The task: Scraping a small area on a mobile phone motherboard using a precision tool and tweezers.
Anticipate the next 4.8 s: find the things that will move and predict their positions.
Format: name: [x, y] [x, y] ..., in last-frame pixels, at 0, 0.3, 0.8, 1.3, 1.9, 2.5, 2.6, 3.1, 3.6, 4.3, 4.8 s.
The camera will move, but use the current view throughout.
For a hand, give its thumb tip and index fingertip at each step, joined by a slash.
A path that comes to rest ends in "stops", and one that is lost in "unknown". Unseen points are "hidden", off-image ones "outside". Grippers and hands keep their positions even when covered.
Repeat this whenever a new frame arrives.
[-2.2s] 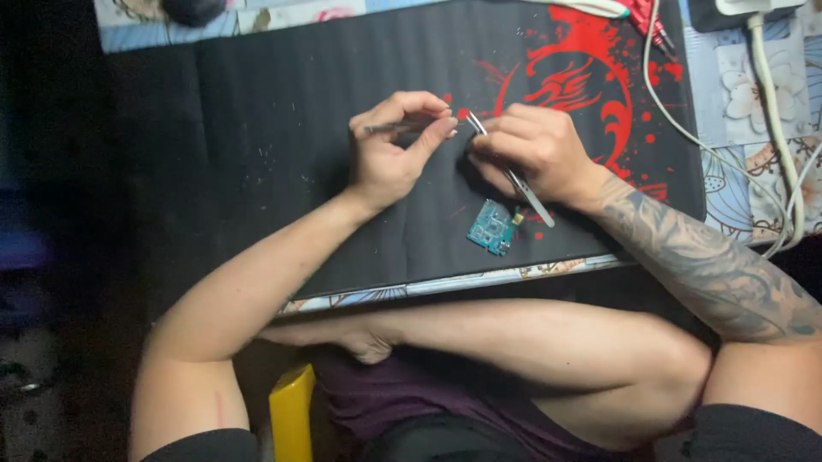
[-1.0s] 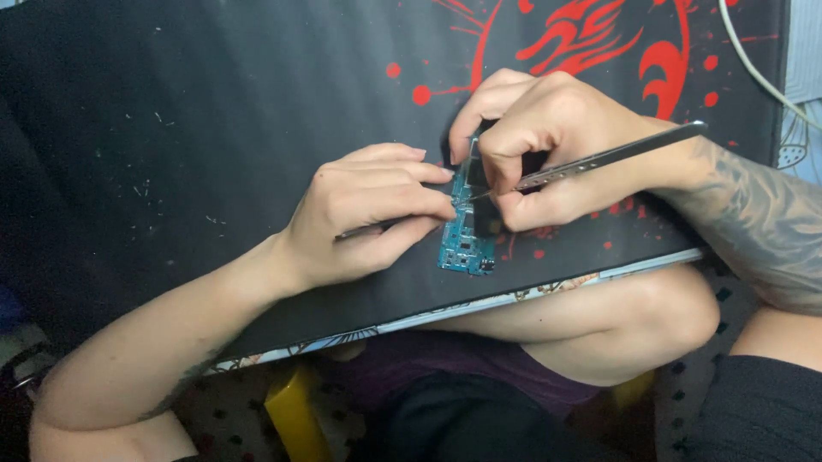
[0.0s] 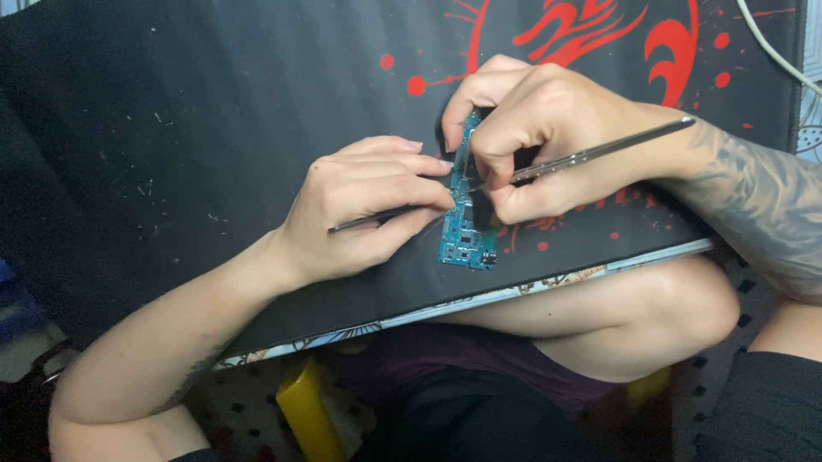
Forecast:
blue phone motherboard: [467, 203] [469, 203] [471, 203] [471, 205] [471, 205] [472, 208] [472, 207] [471, 209] [471, 210] [471, 212] [479, 218]
silver perforated tweezers: [582, 157] [584, 161] [586, 158] [585, 161] [585, 161] [582, 162] [580, 169] [578, 165] [577, 166] [573, 169] [544, 141]
right hand: [495, 208]/[525, 198] [495, 210]/[530, 201] [499, 209]/[529, 200] [499, 212]/[530, 203] [503, 210]/[535, 202] [499, 214]/[530, 201] [499, 217]/[531, 206] [501, 213]/[533, 206] [500, 215]/[531, 206] [503, 220]/[525, 209] [481, 200]/[474, 188]

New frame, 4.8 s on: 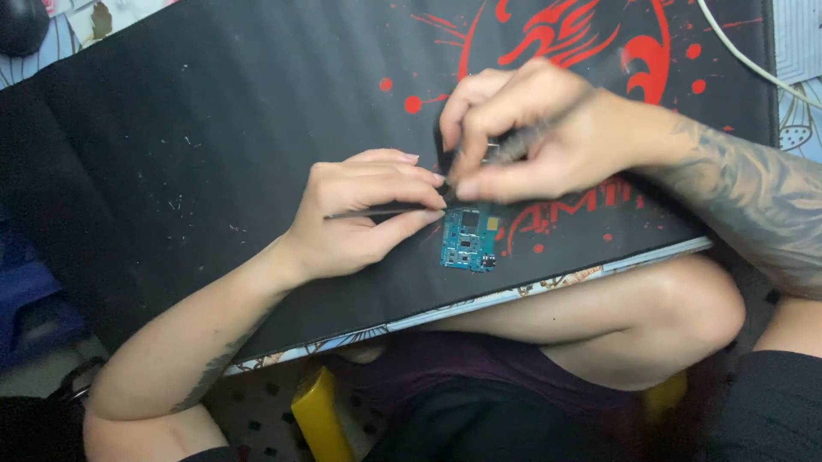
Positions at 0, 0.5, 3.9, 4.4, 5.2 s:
blue phone motherboard: [471, 212] [478, 197] [467, 144] [422, 150] [486, 159]
silver perforated tweezers: [527, 137] [542, 106] [596, 163] [456, 123] [618, 172]
dark slim precision tool: [388, 209] [392, 224] [347, 189] [335, 146] [392, 196]
left hand: [428, 218]/[435, 205] [444, 232]/[448, 211] [442, 176]/[437, 166] [394, 141]/[373, 127] [448, 182]/[462, 166]
right hand: [472, 194]/[463, 183] [488, 137]/[441, 110] [514, 164]/[511, 108] [473, 173]/[437, 141] [559, 191]/[599, 186]

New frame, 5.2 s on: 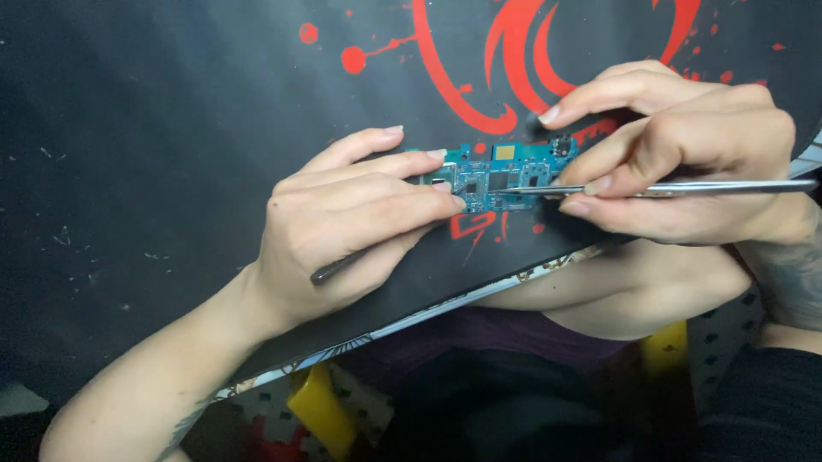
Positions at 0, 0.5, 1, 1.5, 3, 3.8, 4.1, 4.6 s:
blue phone motherboard: [482, 178] [480, 177] [479, 177] [484, 176] [594, 196] [601, 196] [601, 198] [607, 200]
silver perforated tweezers: [658, 190] [640, 192] [641, 195] [645, 199] [800, 156] [806, 167] [808, 169] [812, 172]
dark slim precision tool: [360, 254] [351, 254] [350, 254] [354, 253] [492, 207] [499, 205] stops
left hand: [433, 220]/[453, 205] [430, 218]/[450, 202] [430, 218]/[450, 201] [437, 218]/[452, 202] [552, 201]/[589, 193] [558, 202]/[597, 188] [558, 202]/[600, 191] [559, 206]/[601, 195]
right hand: [574, 207]/[632, 210] [559, 208]/[620, 215] [561, 215]/[616, 220] [565, 208]/[617, 220] [686, 154]/[761, 179] [692, 161]/[764, 191] [699, 161]/[767, 193] [701, 166]/[770, 198]

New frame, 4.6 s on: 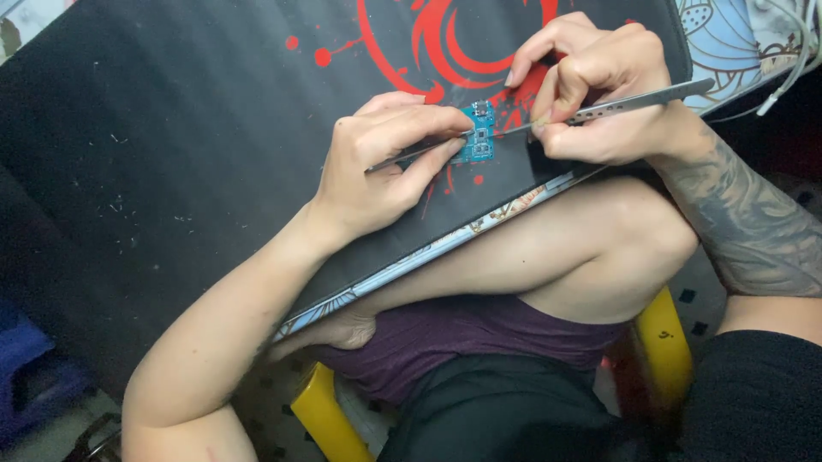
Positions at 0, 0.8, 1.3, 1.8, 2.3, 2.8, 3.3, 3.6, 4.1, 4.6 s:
silver perforated tweezers: [601, 109] [602, 103] [601, 107] [602, 108] [605, 108] [607, 108] [613, 106] [612, 105] [612, 109] [619, 111]
left hand: [452, 149]/[465, 126] [464, 156]/[478, 138] [460, 157]/[477, 135] [460, 157]/[477, 135] [461, 159]/[478, 137] [463, 157]/[481, 134] [463, 159]/[477, 137] [457, 157]/[467, 138] [456, 158]/[466, 139] [470, 152]/[485, 129]

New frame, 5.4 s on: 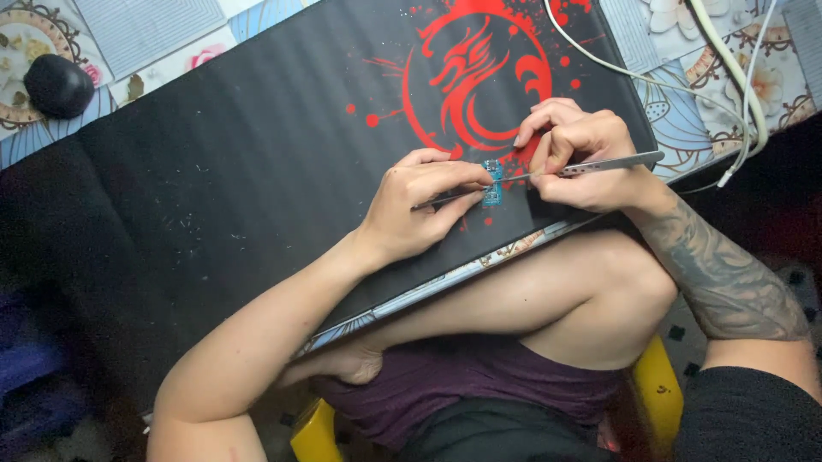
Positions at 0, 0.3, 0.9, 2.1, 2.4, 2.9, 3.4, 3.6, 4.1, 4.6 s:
blue phone motherboard: [491, 182] [490, 182] [466, 192] [415, 159] stops
silver perforated tweezers: [581, 168] [588, 164] [543, 160] [513, 111] [512, 142] [517, 151] [515, 160] [520, 163] [519, 160] [505, 185]
dark slim precision tool: [448, 196] [449, 194] [419, 188] [375, 177] [388, 174] [390, 172] [391, 173] [392, 173] [383, 173] [385, 175]
left hand: [480, 192]/[490, 178] [478, 191]/[490, 173] [452, 178]/[455, 161] [403, 173]/[408, 166] [413, 179]/[417, 168] [412, 176]/[419, 163] [414, 177]/[421, 165] [411, 176]/[422, 166] [408, 182]/[414, 167] [407, 182]/[412, 167]
right hand: [528, 170]/[552, 180] [534, 169]/[560, 178] [508, 158]/[489, 148] [495, 114]/[459, 73] [472, 147]/[465, 140] [471, 161]/[484, 157] [474, 170]/[482, 165] [477, 179]/[490, 173] [473, 163]/[488, 161] [466, 196]/[477, 191]

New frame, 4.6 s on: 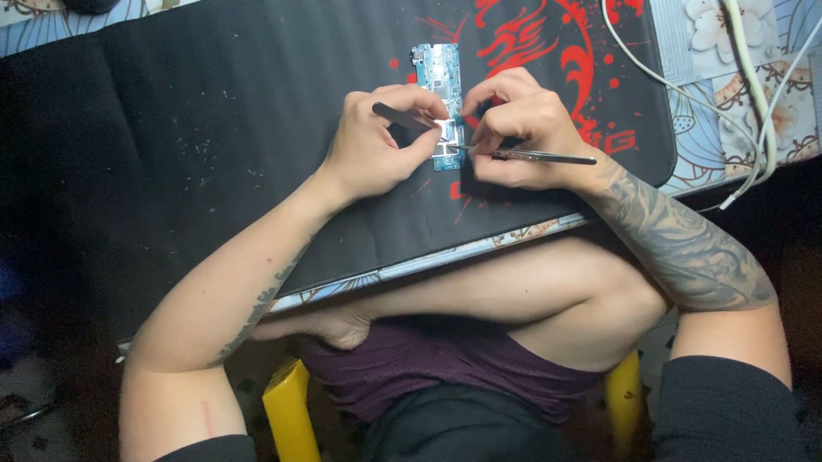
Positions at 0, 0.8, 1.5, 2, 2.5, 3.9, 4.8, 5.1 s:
silver perforated tweezers: [521, 154] [529, 111] [524, 142] stops
left hand: [429, 133]/[438, 117] [434, 133]/[438, 116] [426, 149]/[435, 135] [430, 149]/[439, 135] [429, 149]/[437, 132] [428, 151]/[432, 144] [429, 147]/[435, 139] [431, 145]/[439, 142]
right hand: [481, 161]/[494, 155] [487, 104]/[490, 88] [474, 158]/[494, 151] [476, 162]/[493, 156] [476, 161]/[493, 155] [477, 161]/[494, 154] [474, 158]/[491, 155] [470, 156]/[487, 161]

